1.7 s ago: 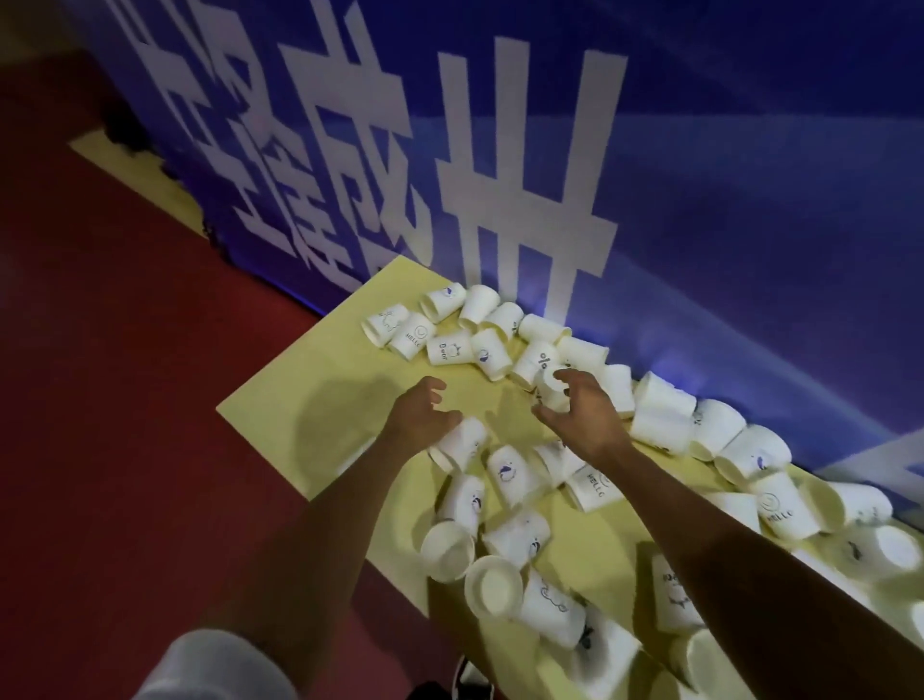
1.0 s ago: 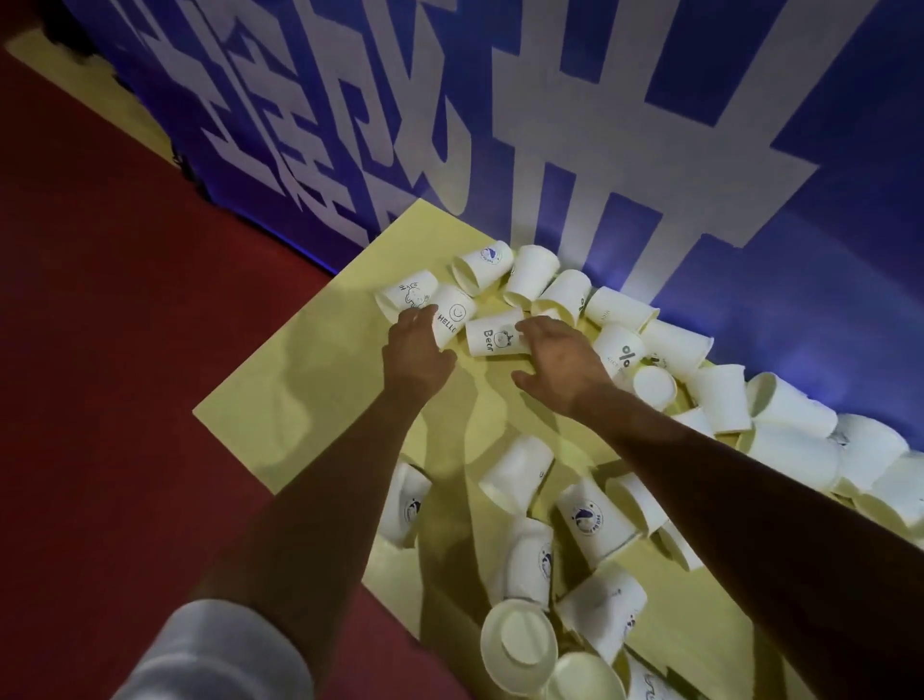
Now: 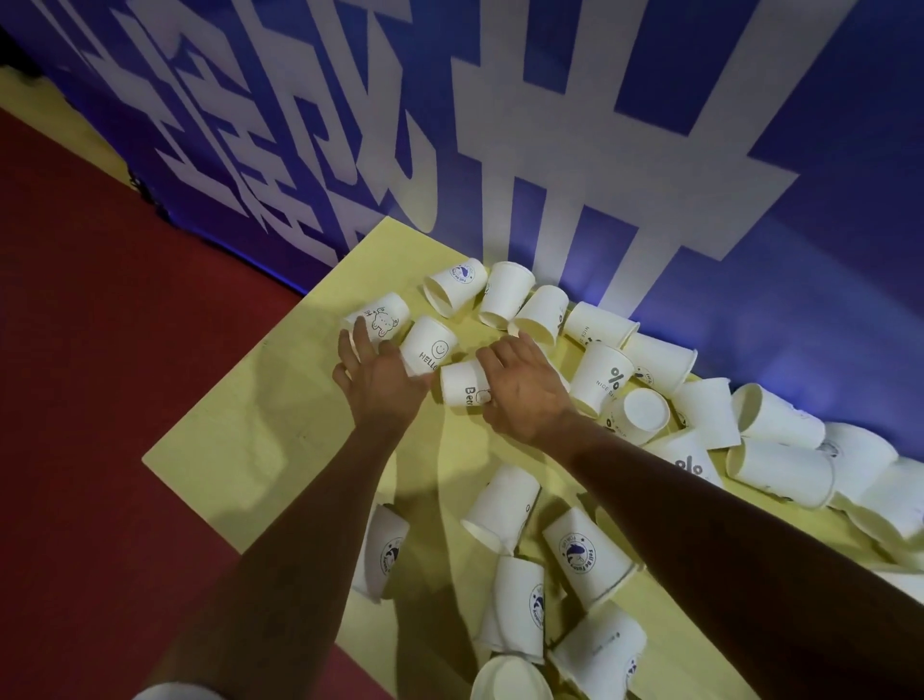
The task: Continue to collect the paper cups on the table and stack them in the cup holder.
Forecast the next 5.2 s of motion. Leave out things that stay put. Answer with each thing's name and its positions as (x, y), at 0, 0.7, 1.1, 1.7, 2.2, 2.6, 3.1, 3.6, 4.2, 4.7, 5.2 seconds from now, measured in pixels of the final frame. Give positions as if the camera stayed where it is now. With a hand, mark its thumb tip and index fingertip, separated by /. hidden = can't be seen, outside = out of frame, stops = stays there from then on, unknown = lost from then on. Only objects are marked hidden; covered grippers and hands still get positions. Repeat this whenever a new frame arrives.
white HELLO smiley paper cup: (427, 348) (534, 425) (884, 569) outside outside outside outside outside outside stops
white Bear paper cup: (468, 382) (698, 456) outside outside outside hidden hidden hidden hidden hidden hidden
white paper cup with blue logo: (541, 361) (541, 361) (541, 361) (541, 361) (541, 361) (541, 361) (541, 361) (541, 361) (541, 361) (541, 361) (519, 394)
left hand: (427, 372)/(387, 356) (541, 459)/(513, 444) (894, 634)/(849, 572) outside outside outside outside outside (894, 657)/(822, 581) (527, 499)/(495, 466) (429, 404)/(395, 379)
right hand: (485, 398)/(480, 351) (664, 464)/(713, 409) outside outside outside outside outside outside outside (636, 500)/(657, 431) (523, 434)/(540, 379)

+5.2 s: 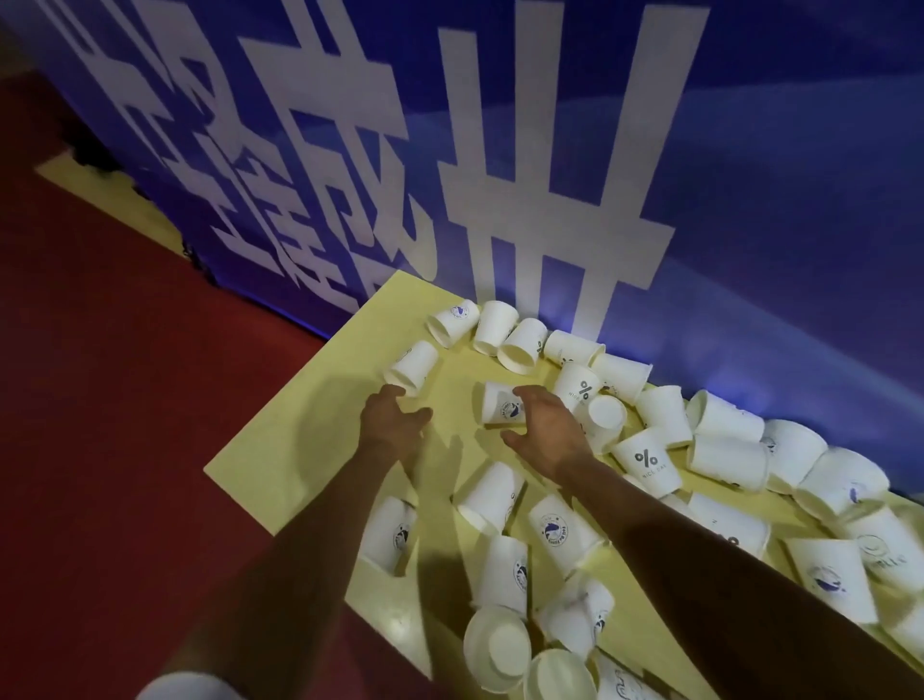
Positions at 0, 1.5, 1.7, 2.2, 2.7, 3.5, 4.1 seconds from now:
white Nice doodle paper cup: (413, 367) (634, 428) (803, 484) outside outside outside outside
white paper cup with blue logo: (504, 404) (750, 438) outside outside outside outside hidden
left hand: (430, 412)/(403, 395) (651, 435)/(616, 401) (839, 496)/(796, 449) outside outside outside outside
right hand: (503, 431)/(517, 389) (740, 468)/(775, 436) outside outside outside outside outside

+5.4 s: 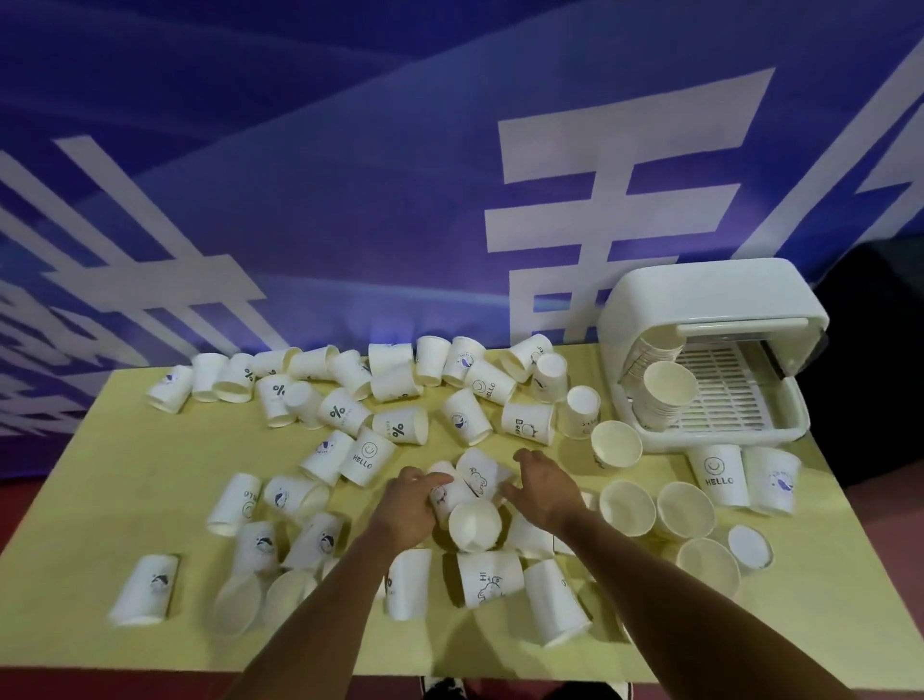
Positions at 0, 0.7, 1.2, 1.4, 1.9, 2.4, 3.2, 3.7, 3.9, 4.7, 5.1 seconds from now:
white paper cup with black lettering and doodle: (448, 494) (447, 483) (455, 478) (454, 476) (466, 423) (569, 412) (617, 406) (686, 355) (691, 353) (659, 378) (671, 382)
white paper cup with animal doodle: (484, 475) (486, 469) (517, 438) (528, 441) (599, 387) (712, 374) (696, 384) hidden hidden hidden hidden
left hand: (420, 507)/(447, 478) (417, 501)/(454, 460) (441, 489)/(452, 448) (452, 488)/(450, 449) (475, 446)/(447, 411) (576, 440)/(551, 396) (638, 429)/(624, 394) (588, 444)/(568, 411) (572, 447)/(555, 418) (556, 448)/(542, 420) (508, 452)/(495, 428)
right hand: (502, 482)/(517, 455) (484, 489)/(511, 461) (512, 460)/(543, 425) (522, 461)/(554, 427) (587, 401)/(632, 375) (680, 386)/(727, 347) (619, 401)/(627, 382) (675, 355)/(714, 333) (677, 350)/(726, 331) (649, 384)/(675, 353) (558, 414)/(574, 376)

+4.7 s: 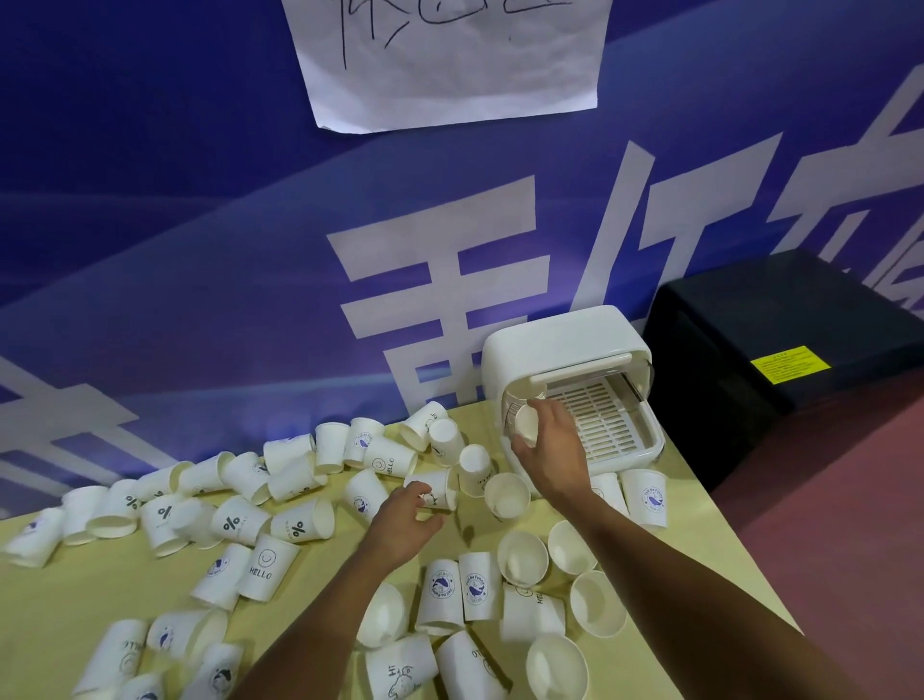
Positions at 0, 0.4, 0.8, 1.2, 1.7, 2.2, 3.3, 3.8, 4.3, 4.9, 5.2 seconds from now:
white paper cup with blue picture: (367, 497) (367, 497) (367, 497) (369, 496) (370, 494) (386, 480) (446, 471) (486, 460) (476, 476) (561, 454) (587, 434)
white Bear paper cup: (432, 489) (432, 489) (432, 489) (424, 493) (423, 504) (446, 473) (538, 413) (536, 418) stops
left hand: (444, 515)/(431, 489) (399, 529)/(386, 507) (358, 539)/(344, 519) (371, 500)/(329, 485) (384, 498)/(345, 480) (400, 492)/(356, 464) (456, 489)/(434, 454) (495, 479)/(471, 438) (483, 498)/(462, 456) (531, 504)/(510, 454) (512, 504)/(488, 464)
right hand: (513, 435)/(530, 403) (441, 480)/(453, 440) (428, 509)/(419, 472) (427, 497)/(424, 469) (426, 514)/(425, 479) (434, 490)/(455, 451) (527, 428)/(550, 385) (523, 433)/(539, 412) (529, 441)/(535, 419) (547, 450)/(578, 416) (568, 448)/(604, 409)

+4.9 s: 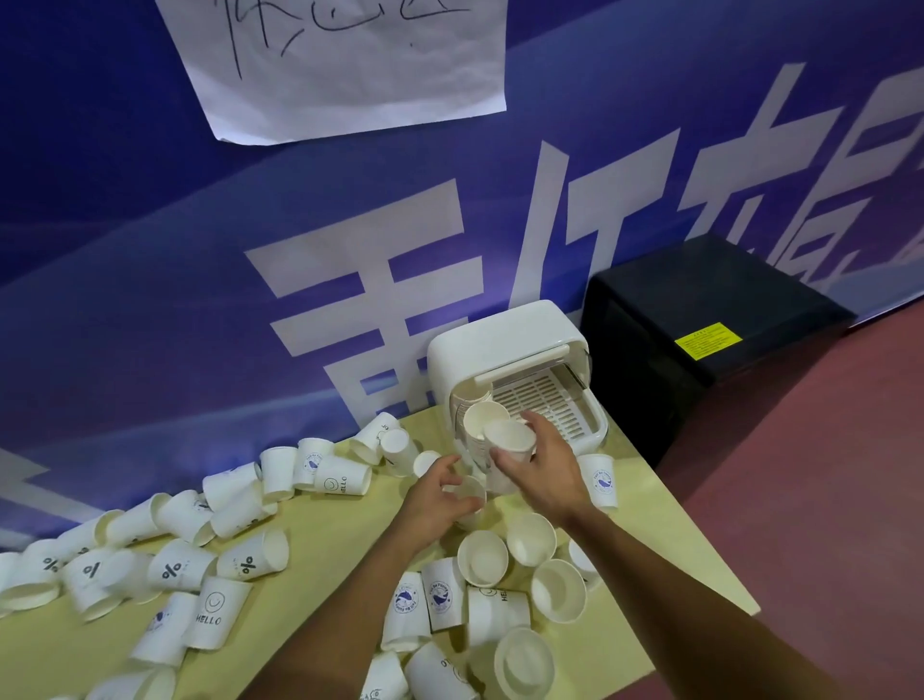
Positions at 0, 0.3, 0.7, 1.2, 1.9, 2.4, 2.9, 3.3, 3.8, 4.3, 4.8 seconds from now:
white paper cup with blue picture: (508, 450) (533, 426) (534, 421) (528, 433) (525, 436) (525, 436) hidden hidden hidden hidden hidden
white paper cup: (468, 508) (468, 508) (462, 499) (466, 500) (433, 493) (483, 478) (544, 422) (530, 424) (530, 432) stops
left hand: (485, 503)/(462, 456) (468, 506)/(442, 469) (477, 522)/(458, 487) (482, 517)/(454, 471) (449, 505)/(418, 470) (483, 501)/(451, 465) (487, 501)/(461, 472) (494, 477)/(462, 452) (507, 452)/(471, 429) (515, 446)/(473, 425) (507, 458)/(463, 434)
right hand: (495, 448)/(523, 411) (516, 443)/(547, 401) (519, 443)/(547, 401) (513, 448)/(538, 416) (466, 508)/(470, 473) (475, 503)/(492, 450) (529, 440)/(559, 399) (520, 444)/(540, 403) (520, 450)/(542, 407) (519, 447)/(542, 403) (526, 445)/(538, 414)

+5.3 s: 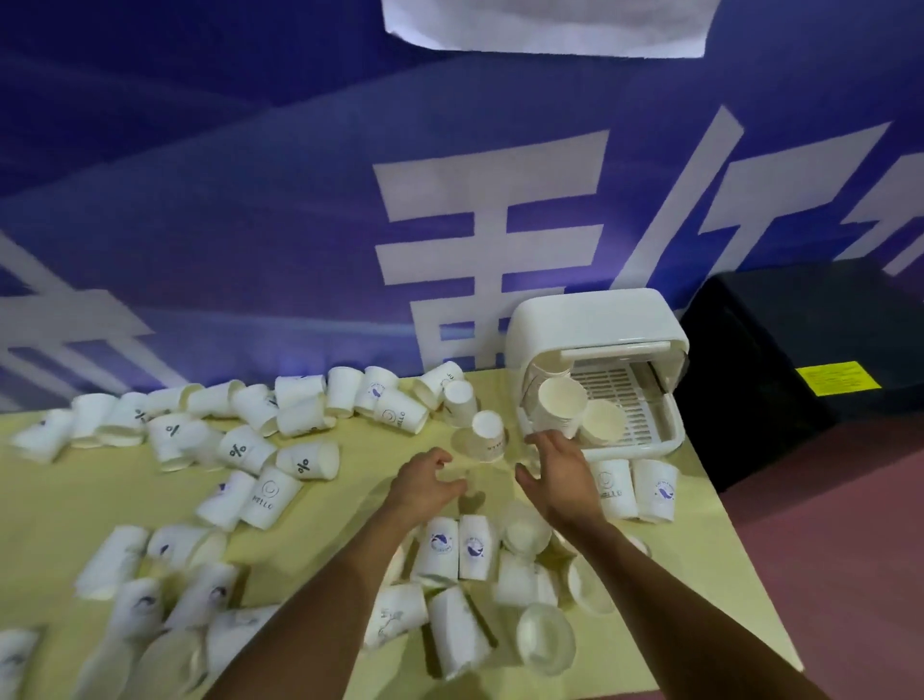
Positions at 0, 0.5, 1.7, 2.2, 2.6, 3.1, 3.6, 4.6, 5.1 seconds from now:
white paper cup: (373, 553) (373, 553) (409, 502) (564, 439) (612, 408) (605, 416) (612, 420) hidden hidden
white paper cup with small print: hidden (299, 637) (326, 543) (450, 472) (508, 455) (523, 447) (553, 444) (606, 411) (606, 417)
left hand: (469, 482)/(451, 459) (355, 551)/(339, 528) (346, 537)/(318, 491) (468, 478)/(443, 421) (522, 467)/(495, 409) (533, 462)/(508, 415) (563, 474)/(542, 417) (523, 498)/(503, 459) (484, 507)/(469, 471)
right hand: (517, 468)/(526, 442) (374, 546)/(392, 502) (389, 516)/(423, 470) (540, 447)/(581, 419) (590, 419)/(626, 382) (595, 419)/(614, 398) (541, 435)/(567, 417) (587, 424)/(628, 389) (561, 435)/(568, 418)

